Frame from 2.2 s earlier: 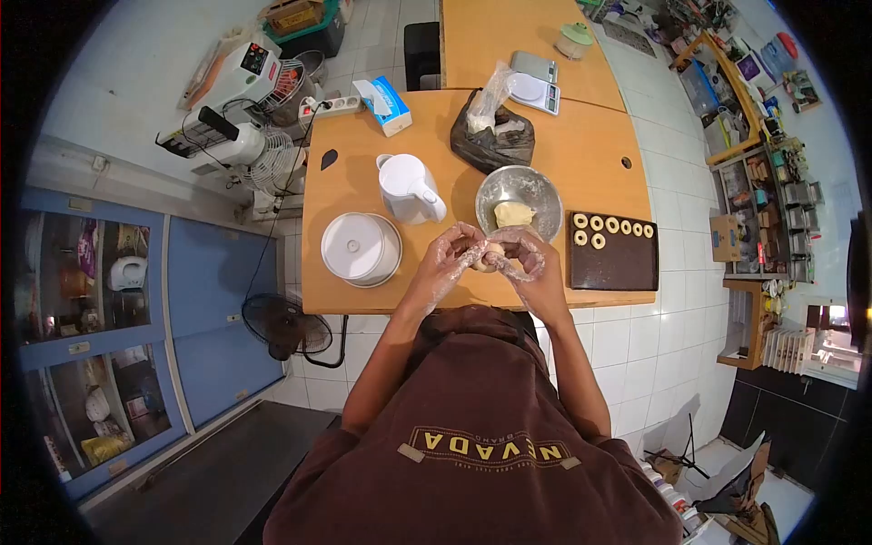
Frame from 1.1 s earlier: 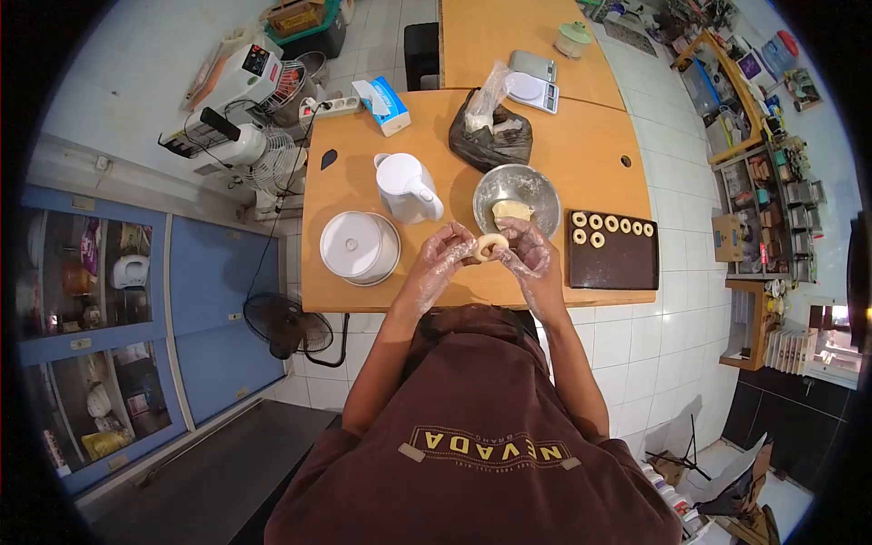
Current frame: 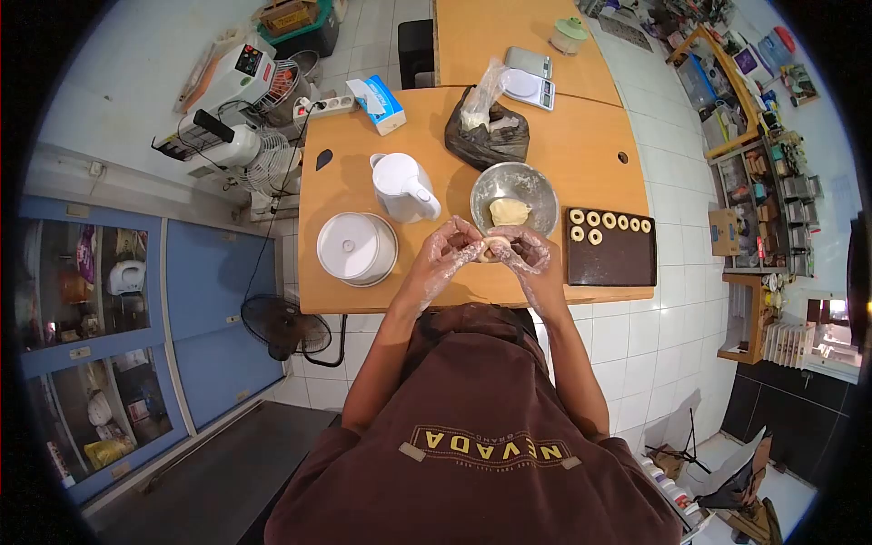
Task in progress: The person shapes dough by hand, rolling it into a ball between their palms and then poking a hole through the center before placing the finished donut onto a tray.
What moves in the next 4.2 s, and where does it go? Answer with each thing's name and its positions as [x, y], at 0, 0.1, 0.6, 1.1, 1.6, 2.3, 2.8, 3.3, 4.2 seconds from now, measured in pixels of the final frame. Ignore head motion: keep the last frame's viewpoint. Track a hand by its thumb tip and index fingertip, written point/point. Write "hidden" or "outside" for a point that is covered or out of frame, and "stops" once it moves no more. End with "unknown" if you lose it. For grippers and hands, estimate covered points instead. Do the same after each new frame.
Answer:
right hand: [494, 250]/[493, 231] [496, 248]/[497, 227] [500, 244]/[499, 227] [497, 243]/[494, 232] [489, 250]/[491, 234] [484, 254]/[488, 234] [494, 247]/[494, 233] [496, 253]/[497, 238] [504, 259]/[508, 245]

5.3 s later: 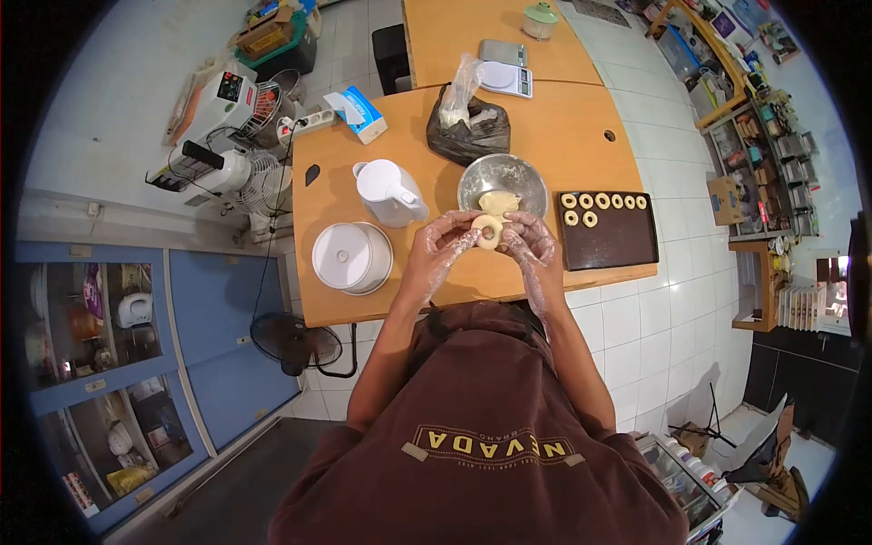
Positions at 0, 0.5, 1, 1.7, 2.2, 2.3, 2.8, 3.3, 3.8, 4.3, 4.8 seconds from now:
raw dough ring: [486, 232] [521, 240] [515, 235] [511, 224] [511, 222] [512, 224] [527, 229] [528, 228] [521, 232] stops
left hand: [477, 234]/[481, 217] [509, 231]/[516, 224] [517, 239]/[515, 219] [510, 229]/[510, 212] [502, 222]/[504, 202] [504, 222]/[506, 204] [517, 226]/[522, 213] [519, 234]/[518, 208] [511, 233]/[514, 220] [508, 227]/[508, 219] [516, 232]/[516, 215]
right hand: [503, 237]/[506, 217] [527, 245]/[531, 224] [527, 242]/[527, 221] [525, 236]/[523, 210] [517, 231]/[520, 208] [519, 230]/[522, 209] [535, 227]/[534, 214] [530, 235]/[533, 221] [531, 242]/[535, 220] [524, 239]/[526, 217] [523, 237]/[529, 214]

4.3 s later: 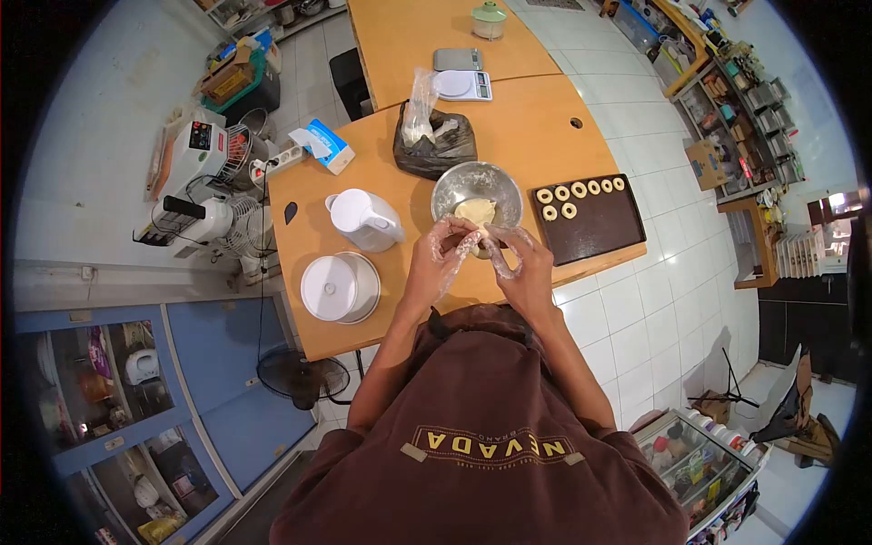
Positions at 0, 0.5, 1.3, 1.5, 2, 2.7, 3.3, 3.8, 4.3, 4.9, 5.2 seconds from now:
raw dough ring: [481, 243] [485, 241] [563, 265] [582, 278] [610, 280] [651, 230] [630, 235] [616, 229] [594, 210] [585, 206] [584, 205]
left hand: [475, 238]/[474, 230] [482, 242]/[481, 225] [560, 272]/[563, 256] [582, 282]/[590, 266] [616, 283]/[619, 272] [655, 234]/[654, 220] [633, 236]/[625, 226] [614, 230]/[610, 225] [595, 214]/[588, 213] [592, 214]/[582, 211] [596, 221]/[586, 208]
right hand: [493, 247]/[490, 226] [490, 246]/[494, 221] [568, 274]/[576, 256] [587, 284]/[598, 266] [612, 290]/[623, 274] [664, 237]/[665, 221] [639, 236]/[636, 226] [623, 226]/[620, 221] [603, 205]/[597, 197] [590, 198]/[586, 193] [596, 205]/[590, 198]

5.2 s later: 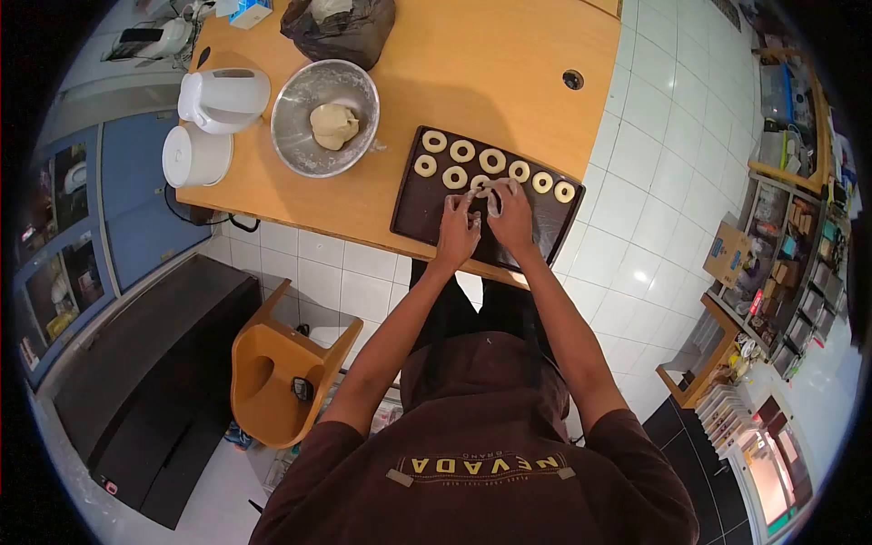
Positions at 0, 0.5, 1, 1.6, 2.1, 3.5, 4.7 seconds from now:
left hand: [477, 216]/[476, 192] [473, 218]/[473, 193] [474, 216]/[474, 189] [477, 222]/[476, 194] [479, 235]/[478, 203] [342, 337]/[320, 320] [252, 180]/[248, 157]
right hand: [493, 198]/[492, 183] [495, 212]/[490, 190] [496, 215]/[492, 193] [494, 214]/[492, 189] [515, 212]/[513, 192] [366, 319]/[354, 310] [305, 165]/[305, 151]

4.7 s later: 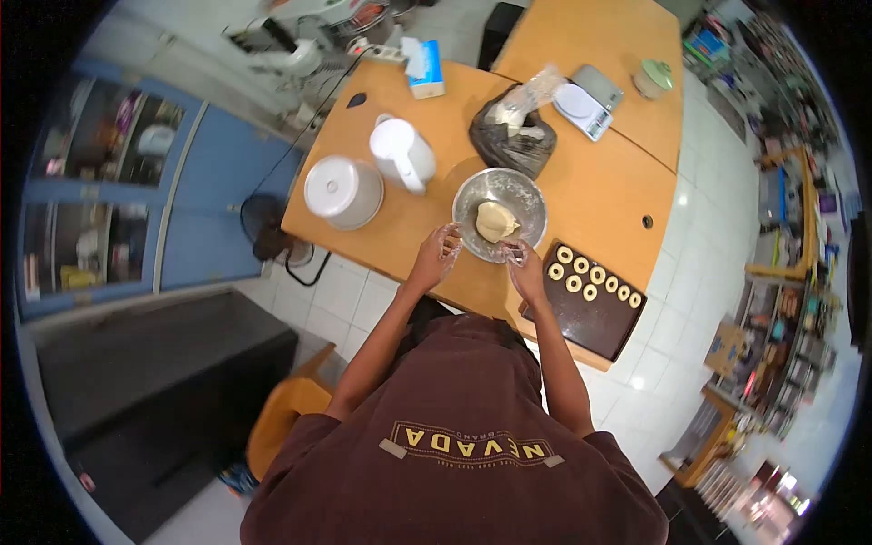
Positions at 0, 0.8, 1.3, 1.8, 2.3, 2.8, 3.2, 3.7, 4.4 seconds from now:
large lump of dough: [496, 221] [502, 221] [502, 220] [501, 217] [489, 217] [483, 226] [477, 227] [490, 226] [481, 232]
left hand: [459, 246]/[458, 226] [483, 238]/[496, 205] [480, 224]/[496, 205] [484, 219]/[495, 207] [469, 214]/[486, 190] [469, 200]/[482, 171] [474, 202]/[488, 176] stops
right hand: [506, 251]/[504, 239] [498, 226]/[520, 221] [495, 226]/[521, 221] [491, 225]/[513, 219] [486, 229]/[510, 214] [481, 238]/[500, 217] [466, 234]/[492, 218] [483, 209]/[497, 210] [475, 221]/[486, 214]

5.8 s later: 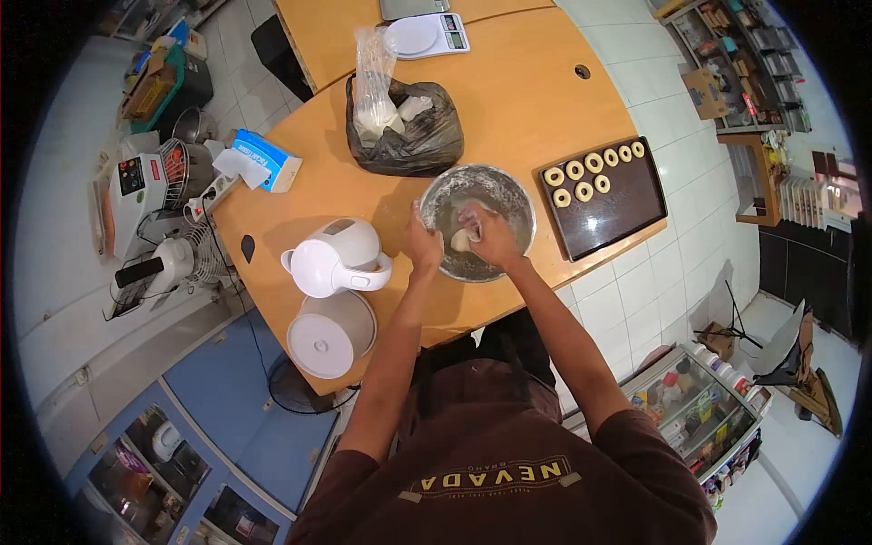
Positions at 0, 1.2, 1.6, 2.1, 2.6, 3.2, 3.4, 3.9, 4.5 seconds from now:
large lump of dough: [467, 237] [466, 261] [466, 288] [444, 306] [428, 300] [435, 287] [433, 302] [422, 302] [439, 292]
steel mixing bowl: [476, 222] [468, 253] [454, 280] [446, 290] stops
left hand: [434, 229]/[416, 198] [429, 276]/[412, 249] [417, 304]/[395, 281] [407, 307]/[387, 285] [408, 314]/[387, 291] [406, 310]/[386, 288] [407, 308]/[388, 284] [406, 306]/[387, 286] [403, 304]/[389, 279]
right hand: [465, 232]/[465, 220] [462, 245]/[475, 234] [479, 265]/[466, 267] [438, 308]/[440, 293] [417, 298]/[423, 291] [442, 262]/[442, 263] [433, 288]/[444, 278] [420, 306]/[424, 290] [440, 282]/[448, 278]

